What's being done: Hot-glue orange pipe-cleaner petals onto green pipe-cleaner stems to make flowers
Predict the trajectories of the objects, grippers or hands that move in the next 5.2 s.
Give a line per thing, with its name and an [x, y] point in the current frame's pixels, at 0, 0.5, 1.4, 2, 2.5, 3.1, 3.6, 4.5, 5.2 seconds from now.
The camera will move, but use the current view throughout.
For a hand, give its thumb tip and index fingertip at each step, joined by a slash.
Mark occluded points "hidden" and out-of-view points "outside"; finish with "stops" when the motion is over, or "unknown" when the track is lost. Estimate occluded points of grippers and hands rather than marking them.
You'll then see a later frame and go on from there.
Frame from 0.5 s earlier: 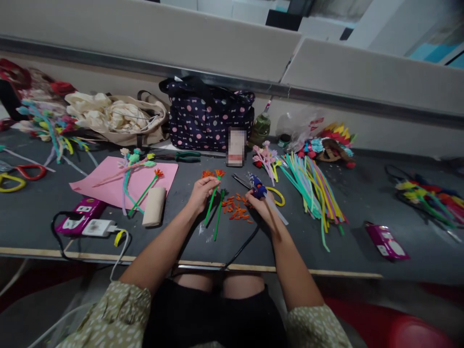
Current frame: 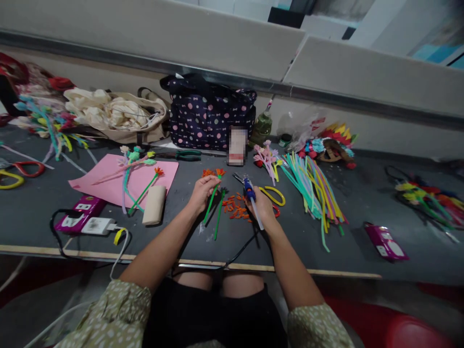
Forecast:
blue hot glue gun: [249, 189] [255, 186] [257, 189] [252, 192] [249, 192] [250, 193] [272, 185] hidden [250, 191]
green pipe-cleaner stem with orange petals: [212, 197] [213, 197] [215, 210] [216, 210] [216, 211] [216, 210] [219, 201] [212, 194] [214, 197]
left hand: [221, 180]/[218, 181] [222, 181]/[219, 182] [230, 200]/[230, 203] [231, 202]/[232, 205] [233, 203]/[232, 206] [232, 203]/[232, 206] [229, 187]/[226, 190] [218, 178]/[216, 179] [222, 180]/[221, 184]
right hand: [247, 198]/[248, 195] [247, 194]/[248, 194] [246, 194]/[248, 194] [243, 197]/[246, 195] [242, 199]/[244, 198] [242, 197]/[244, 196] [258, 186]/[254, 188] unknown

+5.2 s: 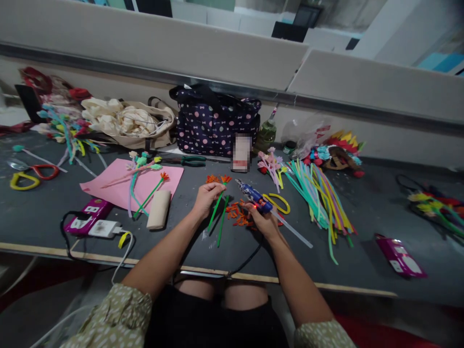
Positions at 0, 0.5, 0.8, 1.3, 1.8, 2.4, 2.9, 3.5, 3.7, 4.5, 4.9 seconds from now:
blue hot glue gun: [254, 197] [262, 192] [265, 190] [249, 194] [252, 192] [255, 191] [260, 195] [249, 199] stops
green pipe-cleaner stem with orange petals: [218, 203] [215, 202] [215, 201] [217, 203] [216, 203] [226, 210] [221, 206] stops
left hand: [226, 186]/[225, 190] [224, 185]/[222, 190] [224, 185]/[222, 189] [226, 186]/[224, 190] [227, 186]/[224, 190] [235, 195]/[232, 197] [231, 190]/[228, 192] stops
right hand: [246, 204]/[247, 204] [254, 199]/[259, 199] [256, 197]/[260, 197] [248, 201]/[249, 198] [247, 198]/[250, 196] [241, 199]/[244, 199] [248, 201]/[246, 202] [239, 207]/[240, 208] stops

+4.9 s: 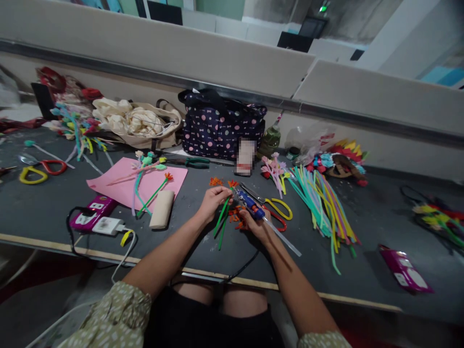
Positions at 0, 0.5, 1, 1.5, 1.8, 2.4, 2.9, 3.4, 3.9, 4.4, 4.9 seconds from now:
blue hot glue gun: [249, 203] [249, 203] [266, 197] [262, 196] [270, 196] [263, 198] [258, 201] stops
green pipe-cleaner stem with orange petals: [224, 208] [224, 207] [226, 209] [231, 211] [223, 211] [221, 216] [221, 217] stops
left hand: [233, 191]/[231, 195] [233, 190]/[231, 194] [234, 193]/[231, 196] [240, 199]/[236, 201] [239, 200]/[235, 203] [241, 209]/[237, 212] [240, 211]/[236, 213] [241, 209]/[238, 211] stops
right hand: [241, 212]/[242, 211] [240, 212]/[243, 214] [249, 202]/[249, 200] [245, 203]/[246, 204] [252, 202]/[253, 202] [249, 206]/[254, 205] [249, 209]/[253, 206] [249, 208]/[253, 205] [251, 207]/[255, 204] [253, 205]/[257, 205] [252, 209]/[256, 206]

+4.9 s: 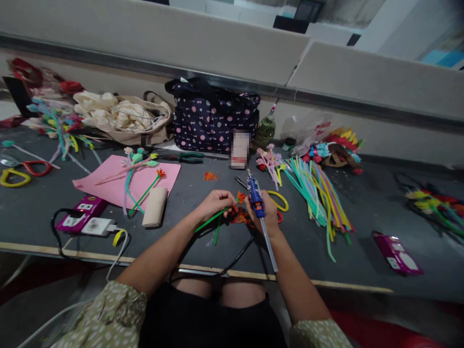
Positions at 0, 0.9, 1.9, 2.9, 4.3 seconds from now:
blue hot glue gun: [255, 195] [272, 196] [264, 189] [266, 190] [266, 192]
green pipe-cleaner stem with orange petals: [219, 214] [220, 202] [218, 194] [220, 212] [219, 210]
left hand: [239, 202]/[234, 206] [233, 195]/[230, 195] [225, 184]/[223, 186] [236, 199]/[232, 201] [234, 197]/[232, 198]
right hand: [247, 202]/[251, 199] [257, 195]/[260, 196] [251, 194]/[254, 194] [249, 194]/[251, 194] [253, 193]/[254, 193]

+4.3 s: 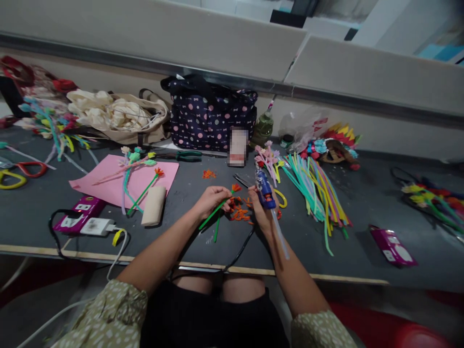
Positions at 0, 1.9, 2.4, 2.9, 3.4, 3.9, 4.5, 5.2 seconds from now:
blue hot glue gun: [265, 189] [246, 195] [246, 196] [244, 196] [260, 188] [251, 189] [241, 191] [256, 186]
green pipe-cleaner stem with orange petals: [218, 208] [217, 200] [217, 200] [217, 200] [215, 197] [215, 197] [213, 198] [218, 202]
left hand: [233, 194]/[231, 196] [227, 184]/[225, 186] [227, 184]/[225, 187] [226, 184]/[224, 186] [224, 182]/[223, 184] [223, 180]/[220, 182] [223, 181]/[219, 183] [229, 186]/[226, 188]
right hand: [251, 190]/[252, 190] [236, 202]/[239, 204] [235, 202]/[238, 203] [234, 203]/[237, 202] [248, 192]/[251, 194] [245, 198]/[247, 195] [241, 198]/[242, 196] [241, 193]/[244, 194]

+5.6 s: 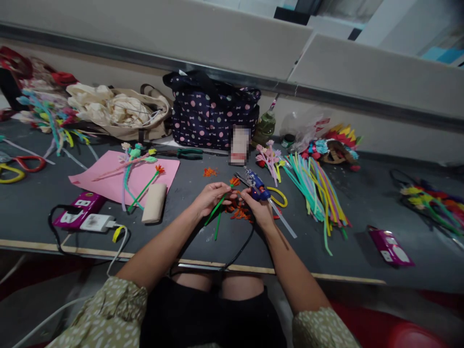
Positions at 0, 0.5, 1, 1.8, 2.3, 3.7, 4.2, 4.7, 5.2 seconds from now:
blue hot glue gun: [257, 186] [256, 186] [267, 183] [252, 190] [251, 191] [266, 185] [264, 188] [261, 181] [268, 169]
green pipe-cleaner stem with orange petals: [220, 202] [221, 202] [219, 205] [221, 204] [221, 203] [220, 197] [219, 201] [218, 197] [223, 183]
left hand: [232, 188]/[228, 190] [232, 187]/[228, 189] [235, 193]/[229, 195] [234, 200]/[232, 201] [236, 200]/[232, 201] [234, 189]/[229, 189] [234, 186]/[230, 191] [230, 183]/[225, 188] [234, 173]/[229, 176]
right hand: [242, 191]/[244, 194] [241, 192]/[242, 194] [249, 190]/[250, 192] [244, 196]/[248, 195] [243, 197]/[247, 196] [249, 190]/[253, 190] [248, 191]/[252, 192] [245, 186]/[249, 185] [249, 172]/[250, 174]

